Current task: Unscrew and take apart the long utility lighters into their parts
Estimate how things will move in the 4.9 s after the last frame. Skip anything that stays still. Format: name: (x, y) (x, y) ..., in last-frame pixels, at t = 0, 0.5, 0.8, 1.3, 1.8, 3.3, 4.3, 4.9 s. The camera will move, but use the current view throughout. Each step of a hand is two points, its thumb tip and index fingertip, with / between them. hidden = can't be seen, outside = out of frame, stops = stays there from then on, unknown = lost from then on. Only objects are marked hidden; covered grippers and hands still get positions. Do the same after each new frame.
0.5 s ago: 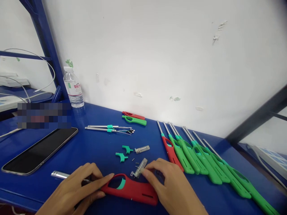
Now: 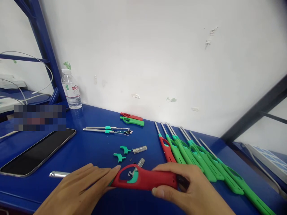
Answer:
small screwdriver with purple-red handle: (183, 181) (181, 182) (164, 190) hidden hidden hidden hidden hidden
red utility lighter (main body shell): (143, 179) (142, 179) (142, 193) (140, 199) (140, 195) (135, 199) (133, 200) (138, 205)
teal plastic trigger: (134, 177) (133, 177) (138, 192) (138, 200) (137, 197) (118, 171) (105, 168) (105, 168)
metal nozzle tube with teal collar and wires: (62, 175) (56, 187) (66, 191) (64, 189) hidden (93, 184) (78, 184) (74, 187)
left hand: (102, 191)/(118, 176) (112, 189)/(114, 177) (116, 187)/(120, 190) (115, 193)/(119, 196) (115, 188)/(114, 196) (112, 166)/(114, 167) (117, 190)/(132, 186) (119, 189)/(134, 184)
right hand: (150, 188)/(149, 181) (152, 179)/(148, 175) (140, 206)/(138, 189) outside/(135, 193) outside/(134, 190) (157, 195)/(151, 195) (148, 192)/(140, 195) (154, 191)/(142, 192)

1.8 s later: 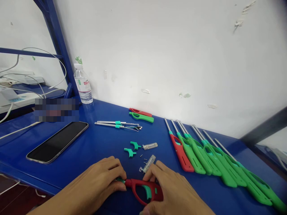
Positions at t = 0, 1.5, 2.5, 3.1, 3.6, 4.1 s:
red utility lighter (main body shell): (150, 191) (146, 194) (144, 194) (149, 200) (148, 200) (144, 197)
teal plastic trigger: (148, 192) (129, 165) (117, 161) stops
clear fuel tank: hidden (157, 187) (154, 187) (157, 188) (154, 187) (163, 179)
metal nozzle tube with teal collar and wires: hidden (107, 177) (93, 174) (90, 177) (88, 176) (85, 176)
left hand: (126, 181)/(126, 189) (124, 161)/(125, 161) (129, 184)/(144, 182) (131, 183)/(146, 180) (132, 181)/(143, 185) (128, 167)/(138, 160)
right hand: outside/(145, 186) (168, 192)/(162, 191) (160, 189)/(151, 191) (166, 188)/(154, 189) (163, 190)/(151, 190) (163, 186)/(153, 177)

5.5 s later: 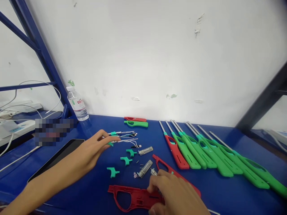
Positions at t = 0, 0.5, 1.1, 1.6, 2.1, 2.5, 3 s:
red lighter cover half: (174, 174) (174, 174) (174, 174) (174, 174) (174, 174) (173, 176) (168, 173)
metal nozzle tube with teal collar and wires: hidden (115, 142) (117, 134) (106, 126) (104, 124) stops
pair of metal nozzle tubes with wires: (114, 134) (115, 133) (120, 131) (110, 123) (106, 121) stops
right hand: outside/(150, 197) outside/(148, 196) outside/(148, 195) outside/(148, 195) (156, 199)/(151, 184) (186, 184)/(181, 178) (176, 177)/(174, 177)

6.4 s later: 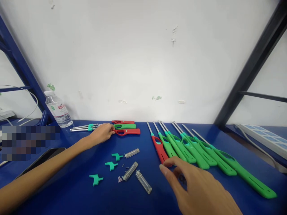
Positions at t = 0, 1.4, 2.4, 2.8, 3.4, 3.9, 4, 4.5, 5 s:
small screwdriver with purple-red handle: (182, 178) hidden (152, 187) (147, 175) (148, 172) (141, 175) (132, 180) (135, 183) (130, 182)
red utility lighter with metal nozzle: (160, 149) (155, 148) (131, 185) (118, 206) (118, 207) (118, 207) (118, 206) (116, 206) (119, 206)
clear fuel tank: (130, 171) (125, 163) (114, 162) stops
left hand: (117, 134)/(116, 130) (122, 159)/(129, 156) unknown
right hand: (168, 164)/(163, 169) (161, 154)/(162, 164) (151, 143)/(168, 175) (136, 147)/(153, 184) (135, 147)/(152, 182) (136, 148)/(138, 181) (127, 154)/(127, 184) (132, 173)/(144, 176) (128, 170)/(133, 175)

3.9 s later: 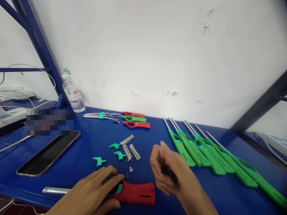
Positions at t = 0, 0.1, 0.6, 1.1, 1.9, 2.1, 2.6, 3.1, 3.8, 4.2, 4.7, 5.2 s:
small screwdriver with purple-red handle: (165, 171) (156, 175) (159, 178) (155, 176) (156, 177) (153, 180) (157, 165) (157, 167) (157, 165) (158, 167) (158, 161) (158, 167)
left hand: (116, 200)/(124, 179) (118, 200)/(124, 179) (120, 200)/(126, 180) (120, 196)/(125, 177) (119, 199)/(126, 180) (118, 199)/(125, 180) (118, 198)/(126, 180) (118, 198)/(126, 179) (119, 197)/(125, 179) (119, 196)/(126, 179) (121, 198)/(127, 179) (121, 197)/(127, 178)
right hand: (160, 142)/(159, 176) (152, 148)/(148, 177) (158, 168)/(166, 172) (154, 165)/(155, 169) (158, 167)/(156, 173) (153, 183)/(153, 178) (161, 149)/(153, 157) (158, 152)/(152, 156) (159, 149)/(152, 156) (157, 151)/(157, 159) (161, 142)/(152, 149) (156, 151)/(155, 157)

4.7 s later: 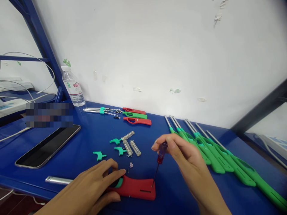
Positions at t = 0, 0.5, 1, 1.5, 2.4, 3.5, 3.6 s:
small screwdriver with purple-red handle: (161, 157) (161, 163) (166, 169) (172, 175) (165, 174) (158, 163) (159, 163)
right hand: (165, 138)/(155, 146) (159, 148)/(158, 153) (169, 169)/(161, 180) (182, 148)/(173, 180) (185, 165)/(175, 165) (160, 149)/(150, 159) (156, 155)/(151, 163)

